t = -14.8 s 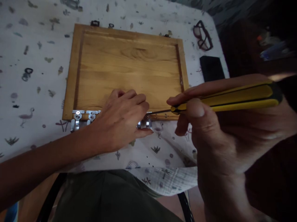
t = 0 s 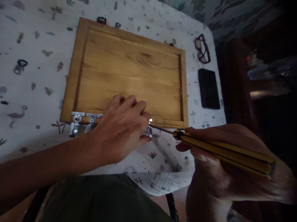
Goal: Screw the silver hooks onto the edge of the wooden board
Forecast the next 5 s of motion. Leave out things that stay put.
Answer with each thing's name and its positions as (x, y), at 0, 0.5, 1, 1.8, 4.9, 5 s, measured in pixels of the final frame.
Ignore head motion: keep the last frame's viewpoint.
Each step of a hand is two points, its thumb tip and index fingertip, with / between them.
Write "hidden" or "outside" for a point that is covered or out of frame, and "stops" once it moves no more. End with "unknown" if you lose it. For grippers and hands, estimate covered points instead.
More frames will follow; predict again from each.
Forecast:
yellow and black screwdriver: hidden hidden (218, 149) (248, 134) hidden hidden
left hand: (146, 135)/(138, 124) (147, 136)/(139, 123) (146, 133)/(138, 124) (144, 131)/(137, 123) (147, 152)/(146, 125) (143, 144)/(144, 123)

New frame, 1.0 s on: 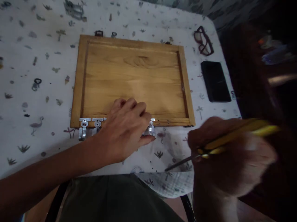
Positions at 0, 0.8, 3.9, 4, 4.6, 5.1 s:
yellow and black screwdriver: (223, 144) (251, 127) hidden hidden (249, 118) (222, 120)
left hand: (151, 133)/(142, 125) (149, 131)/(141, 124) (151, 151)/(147, 125) (148, 144)/(146, 123) (153, 139)/(145, 121) (152, 141)/(143, 120)
right hand: (237, 129)/(207, 139) (292, 108)/(232, 118) unknown

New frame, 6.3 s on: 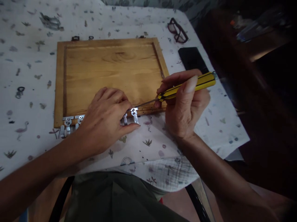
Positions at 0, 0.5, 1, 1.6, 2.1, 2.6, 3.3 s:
yellow and black screwdriver: (174, 92) (189, 82) (175, 84) (159, 81) (161, 84) (162, 87) (162, 92)
left hand: (138, 123)/(131, 113) (136, 123)/(129, 114) (136, 124)/(129, 114) (137, 122)/(130, 114) (136, 122)/(129, 117) (136, 119)/(130, 115) (133, 119)/(129, 116)

